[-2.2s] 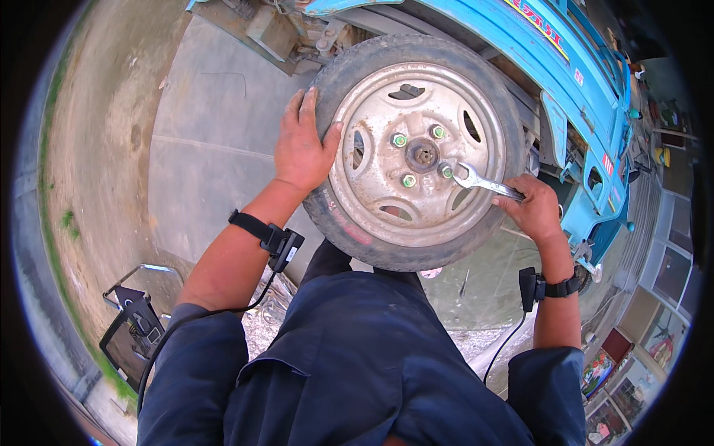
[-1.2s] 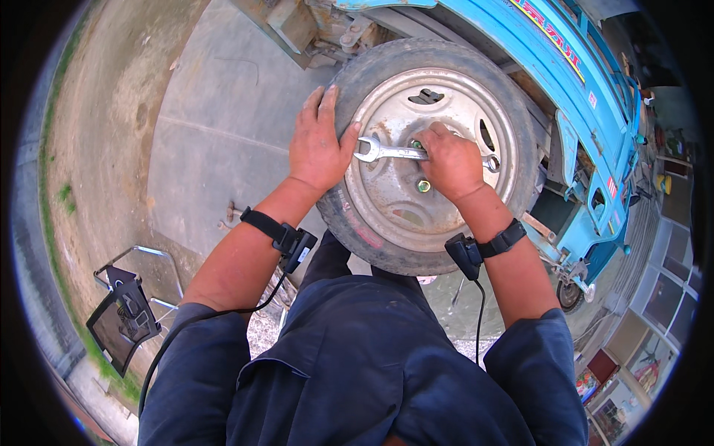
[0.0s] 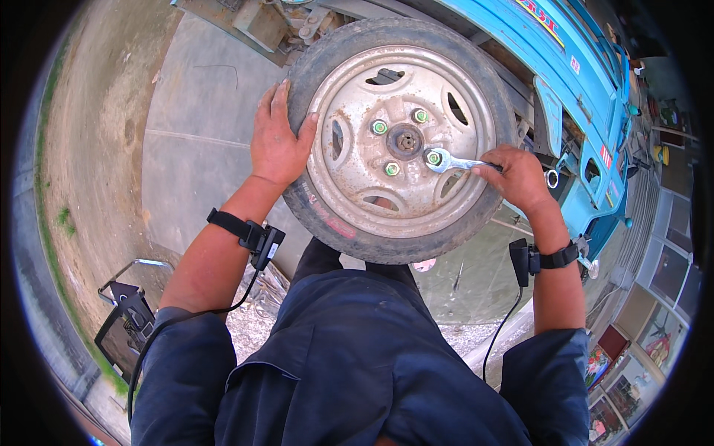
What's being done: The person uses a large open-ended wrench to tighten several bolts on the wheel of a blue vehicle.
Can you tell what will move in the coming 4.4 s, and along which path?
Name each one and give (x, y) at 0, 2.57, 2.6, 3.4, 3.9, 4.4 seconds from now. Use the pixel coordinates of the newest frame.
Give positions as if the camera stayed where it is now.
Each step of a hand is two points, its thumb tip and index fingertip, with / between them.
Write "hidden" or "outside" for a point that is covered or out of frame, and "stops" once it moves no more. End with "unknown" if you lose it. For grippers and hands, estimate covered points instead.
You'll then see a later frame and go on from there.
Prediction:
large silver open-ended wrench: (489, 167) (461, 198) (461, 203) (416, 109) (497, 165) (439, 211)
left hand: (314, 118)/(285, 82) (315, 130)/(281, 97) stops
right hand: (478, 172)/(485, 165) (475, 272)/(481, 243) (470, 276)/(473, 248) (352, 38)/(363, 33) (548, 152)/(549, 163) (433, 292)/(433, 257)

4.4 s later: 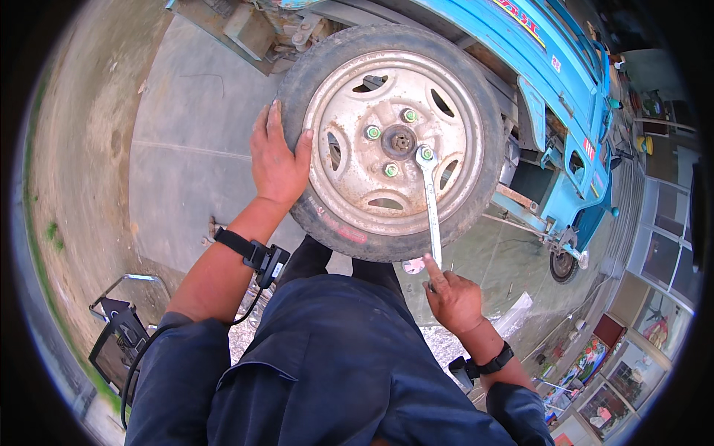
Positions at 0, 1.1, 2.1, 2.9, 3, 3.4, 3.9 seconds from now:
large silver open-ended wrench: (432, 210) (407, 191) (459, 108) (489, 157) (479, 174) (475, 178) (471, 156)
left hand: (310, 135)/(277, 103) (312, 149)/(274, 121) (307, 138)/(273, 106) (310, 150)/(271, 123) (309, 150)/(269, 123) (305, 149)/(267, 123) (300, 150)/(263, 125)
right hand: (431, 289)/(429, 254) (354, 261)/(352, 252) (467, 31)/(470, 36) (541, 169)/(541, 159) (523, 200)/(521, 186) (505, 204)/(503, 200) (508, 169)/(505, 160)

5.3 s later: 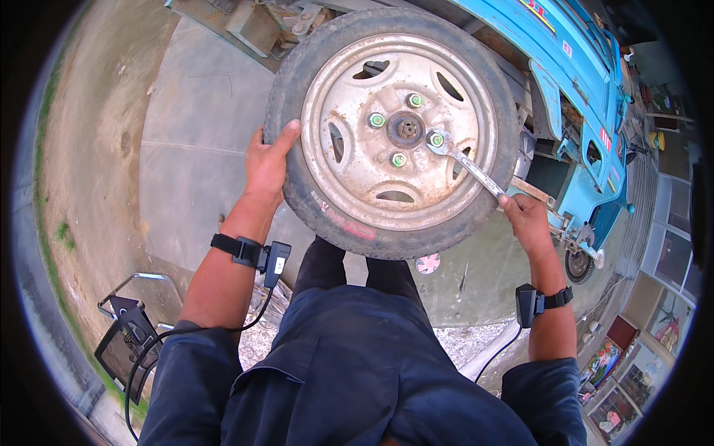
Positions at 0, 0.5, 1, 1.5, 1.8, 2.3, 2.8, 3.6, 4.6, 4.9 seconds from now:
large silver open-ended wrench: (476, 172) (470, 183) (511, 175) (490, 153) (489, 151) (479, 155) (478, 151) (473, 165) (446, 208) (445, 211)
wheel with silver rim and black tire: (406, 130) (409, 130) (404, 129) (402, 128) (401, 126) (403, 128) (404, 128) (401, 129) (391, 127) (388, 128)
green lug nut: (436, 140) (440, 142) (434, 135) (434, 135) (433, 136) (430, 136) (429, 132) (424, 137) (413, 153) (411, 154)
left hand: (298, 121)/(287, 121) (301, 120)/(281, 118) (296, 136)/(276, 134) (290, 138)/(275, 137) (286, 140)/(275, 138) (284, 138)/(273, 138) (287, 134)/(275, 135) (285, 121)/(266, 126) (469, 267)/(460, 263) (474, 255)/(479, 257)
right hand: (502, 199)/(512, 218) (489, 219)/(492, 239) (548, 190)/(549, 188) (530, 166)/(532, 159) (521, 160)/(524, 152) (509, 175)/(521, 172) (503, 170)/(522, 173) (501, 189)/(509, 184) (465, 264)/(476, 236) (475, 275)/(485, 232)

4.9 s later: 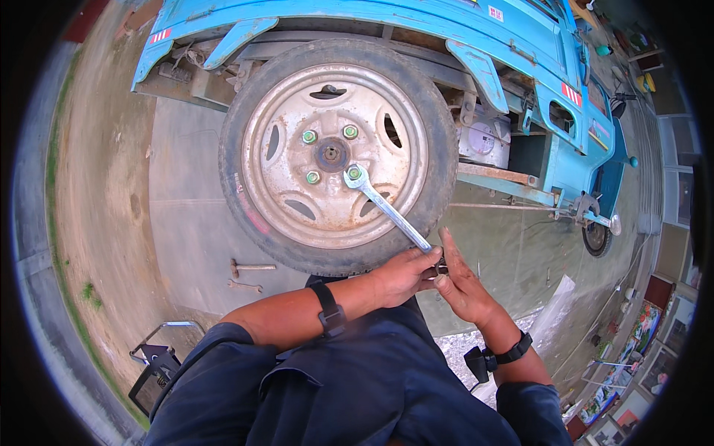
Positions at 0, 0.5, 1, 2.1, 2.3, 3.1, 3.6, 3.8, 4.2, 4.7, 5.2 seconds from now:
large silver open-ended wrench: (398, 221) (400, 213) (414, 209) (395, 227) (395, 225) (393, 220) (395, 217) (393, 202) (369, 236) (371, 240) (373, 230)
wheel with silver rim and black tire: (331, 155) (337, 148) (357, 131) (381, 120) (363, 125) (347, 131) stops
green lug nut: (354, 174) (359, 168) (369, 162) (368, 170) (368, 164) (367, 157) stops
left hand: (440, 258)/(450, 259) (443, 242)/(451, 250) (452, 231)/(461, 250) (422, 259)/(418, 293) (424, 251)/(423, 282) (425, 241)/(425, 272) (429, 247)/(436, 270) (423, 247)/(428, 262) (368, 286)/(365, 284) (379, 281)/(380, 289) (388, 269)/(388, 278)
right hand: (433, 280)/(446, 233) (427, 137)/(456, 120) (419, 127)/(475, 119) (435, 135)/(487, 132) (426, 131)/(473, 125) (420, 127)/(470, 115) stops

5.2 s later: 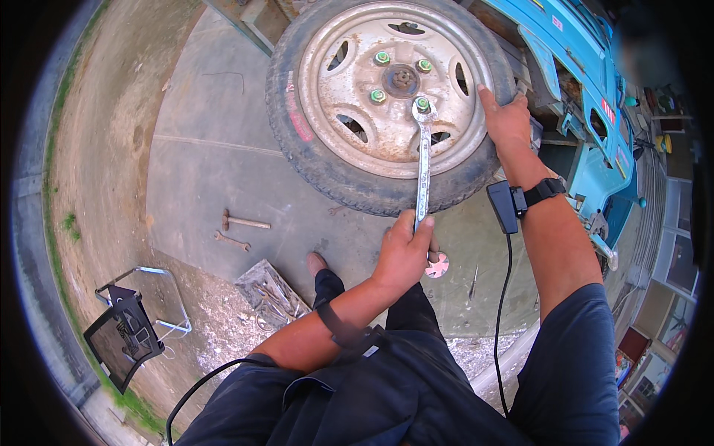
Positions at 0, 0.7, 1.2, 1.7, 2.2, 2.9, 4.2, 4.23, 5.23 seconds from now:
large silver open-ended wrench: (424, 173) (423, 168) (424, 169) (424, 169) (422, 168) (436, 164) (427, 168) (429, 169) (389, 186)
left hand: (432, 219)/(428, 232) (433, 210)/(429, 226) (433, 217)/(428, 228) (435, 212)/(432, 227) (429, 213)/(432, 218) (446, 200)/(446, 223) (424, 191)/(434, 224) (422, 194)/(434, 227) (401, 224)/(403, 236)
right hand: (480, 88)/(521, 97) (479, 86)/(520, 93) (480, 86)/(521, 92) (480, 87)/(521, 93) (479, 82)/(519, 91) (477, 75)/(522, 74) (482, 84)/(521, 90) (482, 85)/(521, 92) (504, 133)/(520, 141)

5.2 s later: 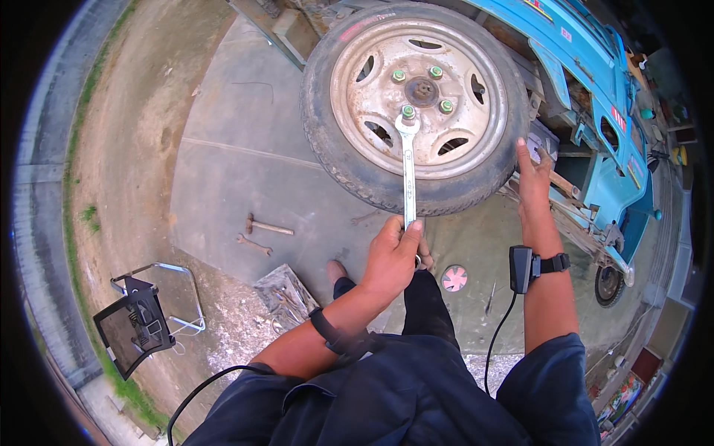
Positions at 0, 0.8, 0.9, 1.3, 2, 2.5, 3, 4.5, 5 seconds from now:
large silver open-ended wrench: (409, 186) (420, 172) (425, 172) (434, 178) (448, 170) (432, 168) (432, 172) (377, 141) (383, 141)
wheel with silver rim and black tire: (422, 93) (422, 95) (426, 95) (436, 98) (449, 101) (445, 93) (428, 94) (421, 97) (420, 96)
left hand: (420, 222)/(421, 234) (437, 204)/(441, 218) (439, 202)/(444, 219) (457, 207)/(453, 236) (474, 201)/(471, 232) (453, 202)/(448, 233) (451, 194)/(462, 217) (364, 193)/(362, 165) (377, 192)/(371, 165)
right hand: (517, 141)/(534, 151) (498, 124)/(526, 121) (499, 122)/(529, 118) (496, 112)/(541, 112) (502, 104)/(545, 110) (503, 110)/(544, 118) (498, 107)/(536, 109) (494, 102)/(532, 97) (493, 101)/(532, 96)

